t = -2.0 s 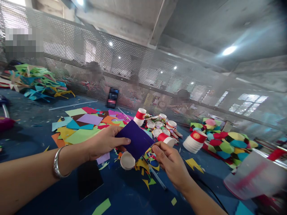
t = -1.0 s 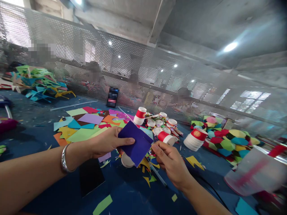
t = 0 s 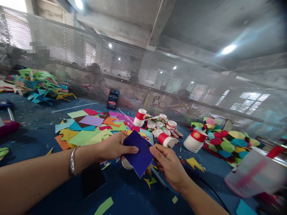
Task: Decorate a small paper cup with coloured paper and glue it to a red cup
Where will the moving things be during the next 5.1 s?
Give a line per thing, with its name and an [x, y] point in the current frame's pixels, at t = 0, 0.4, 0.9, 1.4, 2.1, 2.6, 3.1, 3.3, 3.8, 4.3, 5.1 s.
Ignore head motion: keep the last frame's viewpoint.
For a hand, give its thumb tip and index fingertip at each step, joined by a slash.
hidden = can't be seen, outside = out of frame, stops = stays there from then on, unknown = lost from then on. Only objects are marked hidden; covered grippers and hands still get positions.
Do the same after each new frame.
dark purple paper sheet: [138, 153] [141, 153] [144, 160] [145, 161] [150, 169] [167, 196] [97, 132] stops
narrow dark purple paper strip: hidden hidden hidden hidden [144, 142] [145, 143] [145, 140] [141, 144] [145, 145] [133, 140] [133, 145]
small black thread snips: [151, 149] [153, 148] hidden hidden hidden [147, 152] [148, 153] [146, 151] [148, 155] [153, 148] [150, 150]
left hand: [142, 151]/[134, 154] [141, 140]/[141, 143] [144, 145]/[143, 149] [143, 138]/[140, 146] [147, 145]/[141, 157] [160, 166]/[153, 189] [111, 117]/[114, 116] [137, 132]/[138, 125] [139, 141]/[142, 142] [137, 140]/[135, 142] [135, 144]/[134, 146]
right hand: [150, 146]/[156, 158] [152, 145]/[155, 156] [152, 145]/[153, 156] [152, 145]/[152, 156] [149, 145]/[150, 156] [148, 147]/[149, 158] [148, 145]/[151, 156] [144, 150]/[151, 160] [142, 154]/[146, 162] [155, 144]/[157, 155] [151, 147]/[155, 158]

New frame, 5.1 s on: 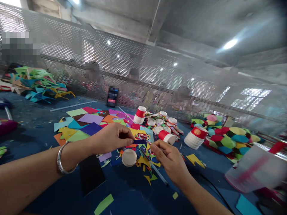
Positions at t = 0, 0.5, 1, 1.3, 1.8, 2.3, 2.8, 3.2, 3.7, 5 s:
narrow dark purple paper strip: [132, 143] [133, 149] [140, 157] [143, 161] [139, 158] [135, 156] [131, 150] [130, 143] [130, 145] [136, 151]
left hand: [135, 142]/[133, 144] [138, 148]/[132, 148] [147, 154]/[139, 154] [149, 158]/[142, 158] [144, 155]/[138, 155] [139, 155]/[135, 153] [138, 150]/[133, 148] [136, 145]/[130, 145] [134, 148]/[128, 150] [136, 153]/[135, 154]
right hand: [151, 144]/[155, 155] [154, 143]/[157, 154] [154, 143]/[156, 154] [153, 143]/[154, 154] [153, 144]/[154, 155] [153, 145]/[155, 156] [153, 145]/[156, 156] [151, 146]/[154, 157] [150, 146]/[154, 158] [151, 144]/[152, 150]

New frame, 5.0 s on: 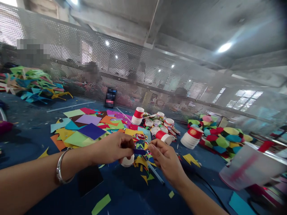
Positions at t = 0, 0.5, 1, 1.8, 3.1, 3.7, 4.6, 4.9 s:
narrow dark purple paper strip: [134, 151] [134, 142] [138, 140] [135, 134] [133, 137] [132, 140] [131, 137] [134, 141]
left hand: [133, 154]/[133, 154] [138, 144]/[135, 147] [144, 145]/[139, 150] [144, 146]/[131, 138] [139, 138]/[137, 137] [142, 144]/[132, 140] [139, 139]/[135, 140] [139, 139]/[135, 145]
right hand: [148, 144]/[149, 150] [144, 150]/[148, 155] [144, 150]/[147, 155] [145, 149]/[144, 155] [146, 148]/[147, 156] [148, 148]/[150, 158] [152, 142]/[151, 153] [150, 144]/[150, 153]

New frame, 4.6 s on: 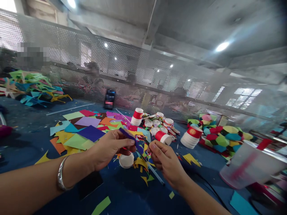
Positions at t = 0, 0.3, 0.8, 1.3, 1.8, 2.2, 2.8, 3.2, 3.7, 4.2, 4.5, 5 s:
narrow dark purple paper strip: [130, 138] [133, 142] [139, 159] [146, 165] [146, 169] [145, 163] [145, 165] [146, 166] [144, 166] [142, 151] [144, 157] [146, 160]
left hand: [138, 140]/[134, 141] [138, 140]/[134, 146] [146, 157]/[138, 165] [151, 164]/[146, 171] [153, 169]/[142, 173] [151, 162]/[142, 167] [152, 164]/[142, 167] [152, 166]/[143, 169] [149, 166]/[140, 168] [143, 157]/[143, 157] [144, 162]/[146, 163] [147, 166]/[148, 167]
right hand: [150, 142]/[150, 153] [149, 144]/[149, 153] [148, 145]/[150, 155] [146, 147]/[149, 158] [146, 148]/[149, 160] [147, 145]/[150, 156] [146, 147]/[151, 158] [146, 146]/[151, 158] [148, 144]/[149, 156] [149, 145]/[150, 155] [148, 145]/[150, 155] [147, 146]/[151, 157]

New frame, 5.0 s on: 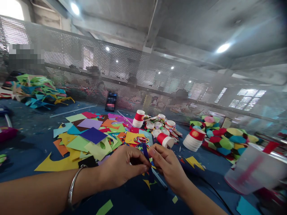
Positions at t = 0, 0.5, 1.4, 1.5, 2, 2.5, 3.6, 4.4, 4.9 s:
narrow dark purple paper strip: [148, 163] [148, 163] [139, 158] [140, 162] [143, 171] [136, 142] [139, 149] [121, 155] [119, 150]
small black thread snips: [149, 151] [150, 151] [157, 144] [158, 145] [155, 146] [150, 149] [150, 151] [147, 167] [144, 186]
left hand: [149, 169]/[150, 170] [149, 170]/[150, 170] [142, 158]/[142, 159] [142, 159]/[145, 163] [145, 167]/[147, 165] [138, 150]/[142, 136] [137, 158]/[147, 142] [124, 158]/[134, 141] [121, 154]/[127, 150]
right hand: [149, 148]/[153, 160] [151, 146]/[153, 158] [150, 145]/[154, 150] [150, 147]/[154, 149] [148, 149]/[152, 150] [150, 146]/[151, 154] [144, 152]/[147, 159] [140, 174]/[145, 175] [140, 197]/[142, 189]

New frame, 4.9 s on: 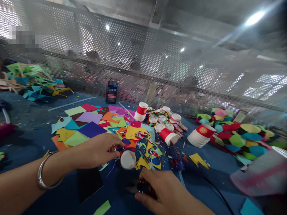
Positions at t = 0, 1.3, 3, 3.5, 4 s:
narrow dark purple paper strip: [117, 149] [114, 158] hidden hidden hidden
small black thread snips: [143, 188] [140, 193] stops
dark blue hot glue gun: [178, 161] [178, 161] hidden hidden [190, 170]
small lilac paper piece: hidden hidden [104, 158] [103, 157] [120, 144]
left hand: [119, 154]/[126, 148] [110, 155]/[112, 151] [99, 161]/[106, 154] [96, 160]/[102, 157] [124, 145]/[122, 144]
right hand: [138, 198]/[142, 188] [141, 186]/[148, 195] unknown

